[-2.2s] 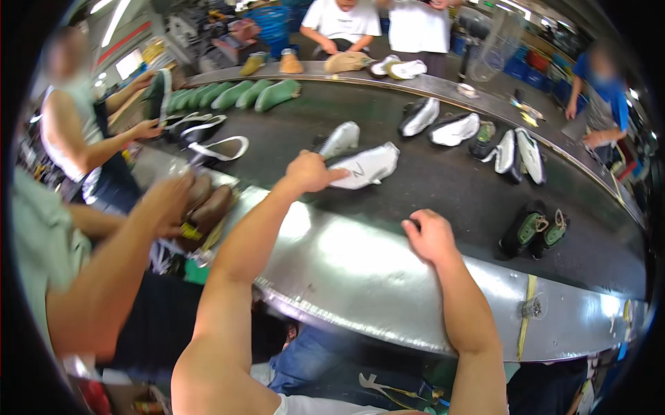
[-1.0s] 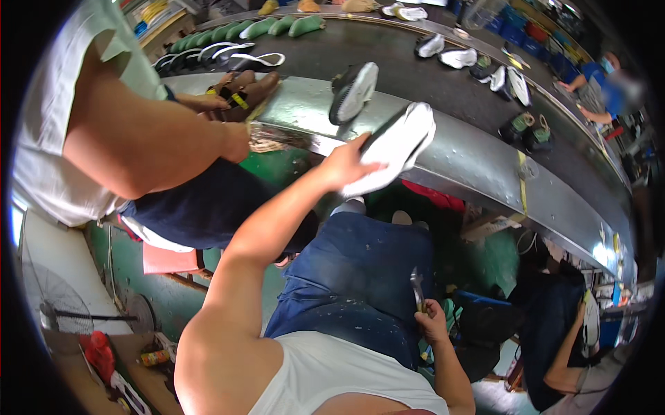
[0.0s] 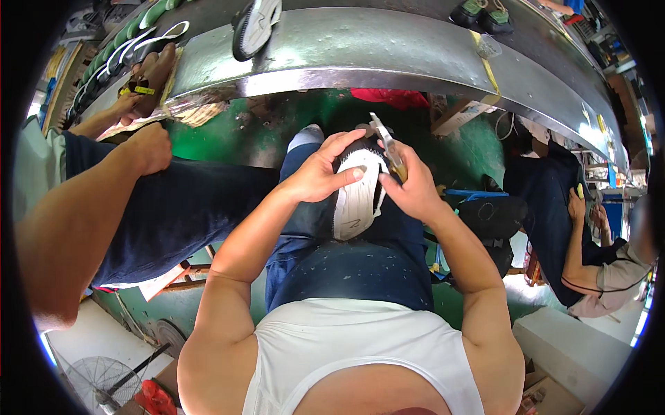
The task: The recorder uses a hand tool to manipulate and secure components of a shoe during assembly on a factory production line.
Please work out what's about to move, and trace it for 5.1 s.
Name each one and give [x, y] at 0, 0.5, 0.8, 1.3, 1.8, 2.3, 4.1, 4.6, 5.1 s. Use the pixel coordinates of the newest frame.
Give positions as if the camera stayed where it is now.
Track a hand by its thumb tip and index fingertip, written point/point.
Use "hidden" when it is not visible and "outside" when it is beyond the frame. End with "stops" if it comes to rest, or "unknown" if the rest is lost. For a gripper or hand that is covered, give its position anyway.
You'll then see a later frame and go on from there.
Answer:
black loafer on green last, white underside: [357, 192] [345, 190] [344, 186] [356, 189] [355, 190] [364, 202] [369, 179] stops
metal lasting pliers with hammer head: [388, 145] [371, 100] [392, 167] [387, 176] [376, 184] [423, 169] [390, 203] [376, 208] [392, 182]
left hand: [362, 173]/[364, 133] [336, 152]/[343, 129] [340, 153]/[344, 128] [356, 152]/[361, 131] [352, 156]/[357, 134] [365, 234]/[356, 165] [351, 208]/[346, 172] [340, 174]/[346, 174] [353, 184]/[353, 165]
right hand: [382, 175]/[388, 144] [362, 138]/[361, 124] [391, 194]/[385, 189] [390, 200]/[385, 199] [388, 208]/[392, 193] [400, 209]/[402, 184] [405, 213]/[400, 189] [389, 221]/[392, 214] [405, 198]/[402, 180]

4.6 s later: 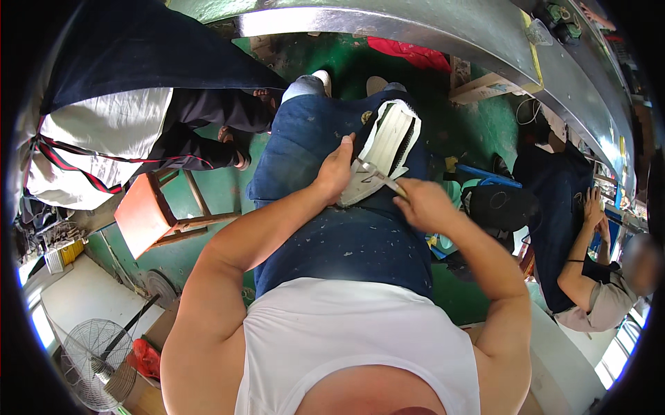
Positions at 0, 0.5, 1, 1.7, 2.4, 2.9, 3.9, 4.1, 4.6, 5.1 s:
metal lasting pliers with hammer head: [382, 178] [404, 153] [427, 152] [401, 163] [439, 171] [403, 169] [399, 154] [394, 161] [409, 135] [398, 184]
left hand: [349, 139]/[355, 137] [363, 153]/[365, 130] [376, 156]/[389, 133] [362, 174]/[351, 137] [431, 118]/[416, 85] [366, 146]/[361, 142] [372, 140]/[366, 117] [373, 144]/[377, 116] [377, 148]/[384, 120] [381, 144]/[378, 135]
right hand: [399, 201]/[403, 193] [419, 177]/[419, 155] [430, 178]/[432, 175] [408, 177]/[413, 175] [426, 192]/[424, 184] [413, 193]/[412, 174] [401, 179]/[401, 176] [389, 179]/[385, 182] [412, 146]/[410, 163] [411, 207]/[418, 207]

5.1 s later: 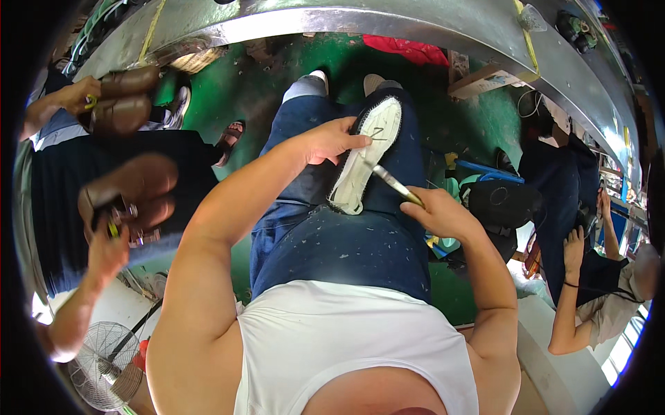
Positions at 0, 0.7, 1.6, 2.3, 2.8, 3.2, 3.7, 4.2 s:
black loafer on green last, white underside: [366, 153] [372, 154] [373, 156] [352, 94] outside outside stops
black loafer on green last, white underside: outside outside outside outside outside outside outside [300, 156]
metal lasting pliers with hammer head: [391, 181] [381, 187] [409, 188] [414, 168] [417, 164] [414, 159] [403, 156] [344, 163]
left hand: [373, 141]/[371, 133] [367, 155]/[360, 129] [363, 190]/[350, 144] [372, 70]/[365, 56] outside outside outside [298, 127]/[290, 83]
right hand: [404, 204]/[413, 204] [393, 211]/[399, 206] [417, 208]/[420, 218] [420, 180]/[406, 188] [425, 173]/[407, 183] [425, 166]/[405, 178] [410, 171]/[395, 179] [349, 199]/[345, 181]

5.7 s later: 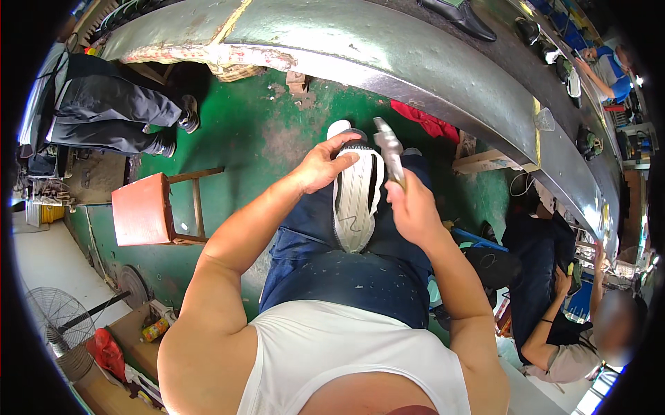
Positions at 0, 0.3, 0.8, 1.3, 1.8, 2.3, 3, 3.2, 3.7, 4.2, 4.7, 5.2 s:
black loafer on green last, white underside: [356, 197] [355, 192] [373, 202] [393, 209] [389, 210] [387, 203] [393, 206] [390, 207] [388, 207] [409, 182] [390, 201] [383, 200]
metal lasting pliers with hammer head: [392, 156] [396, 162] [401, 219] [407, 233] [396, 226] [401, 220] [430, 188] [417, 195] [406, 214] [439, 221] [418, 217] [410, 203]
left hand: [355, 157]/[361, 138] [344, 176]/[348, 142] [353, 214]/[369, 175] [372, 231]/[382, 191] [373, 197]/[380, 194] [369, 185]/[372, 187] [390, 206]/[404, 183] [388, 211]/[401, 186] [370, 233]/[372, 186] [439, 170]/[433, 136] [389, 192]/[386, 182] [389, 167]/[397, 175]
right hand: [388, 189]/[390, 184] [376, 191]/[392, 183] [391, 226]/[396, 212] [415, 253]/[419, 227] [412, 249]/[415, 236] [411, 241]/[416, 218] [427, 210]/[429, 209] [418, 207]/[424, 209] [407, 230]/[408, 228] [424, 237]/[423, 229] [420, 239]/[422, 227] [411, 220]/[415, 223]

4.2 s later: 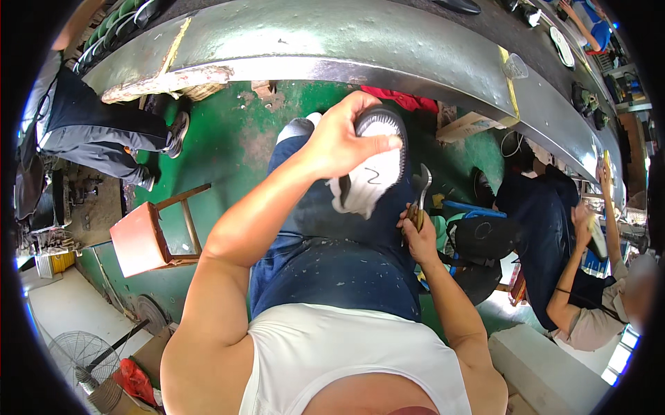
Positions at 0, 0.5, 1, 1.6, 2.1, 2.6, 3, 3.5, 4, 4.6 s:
black loafer on green last, white underside: [371, 163] [369, 185] [361, 184] [363, 186] [364, 188] [363, 189] [363, 190] [362, 188] [360, 185] [370, 188]
metal lasting pliers with hammer head: [421, 197] [394, 197] [384, 184] [384, 201] [411, 169] [406, 170] [383, 202] [380, 200] [385, 198] [388, 232]
left hand: [393, 144]/[381, 110] [360, 176]/[356, 167] [355, 152]/[368, 158] [373, 162]/[374, 157] [378, 164]/[372, 160] [378, 168]/[371, 162] [379, 168]/[373, 164] [378, 167]/[369, 162] [373, 164]/[360, 159] [374, 191]/[360, 158]
right hand: [407, 217]/[406, 209] [400, 220]/[402, 207] [387, 202]/[394, 204] [379, 206]/[372, 212] [411, 186]/[407, 198] [406, 185]/[413, 195] [393, 220]/[401, 210] [398, 217]/[403, 207] [394, 207]/[397, 197] [406, 245]/[409, 233]

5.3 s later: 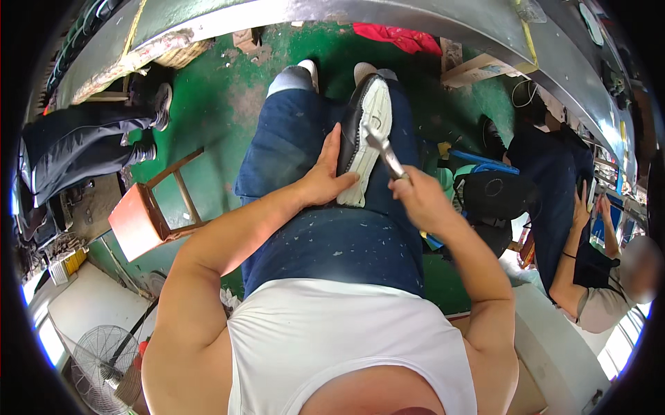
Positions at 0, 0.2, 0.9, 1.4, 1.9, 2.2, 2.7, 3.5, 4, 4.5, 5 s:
black loafer on green last, white underside: [365, 140] [360, 143] [352, 114] [330, 46] [333, 49] [350, 120] [348, 119] outside outside stops
metal lasting pliers with hammer head: [388, 156] [374, 141] [417, 146] [403, 159] [395, 104] [400, 161] [428, 173] outside outside outside outside
left hand: [355, 173]/[334, 123] [353, 179]/[334, 127] [337, 68]/[357, 74] [283, 31]/[345, 36] [300, 38]/[332, 40] [339, 103]/[339, 99] [324, 101]/[343, 104] outside outside unknown
right hand: [394, 183]/[395, 176] [386, 167]/[395, 166] [416, 153]/[405, 162] [404, 184]/[408, 172] [411, 135]/[421, 99] [414, 186]/[422, 176] [407, 214]/[413, 193] outside outside outside outside

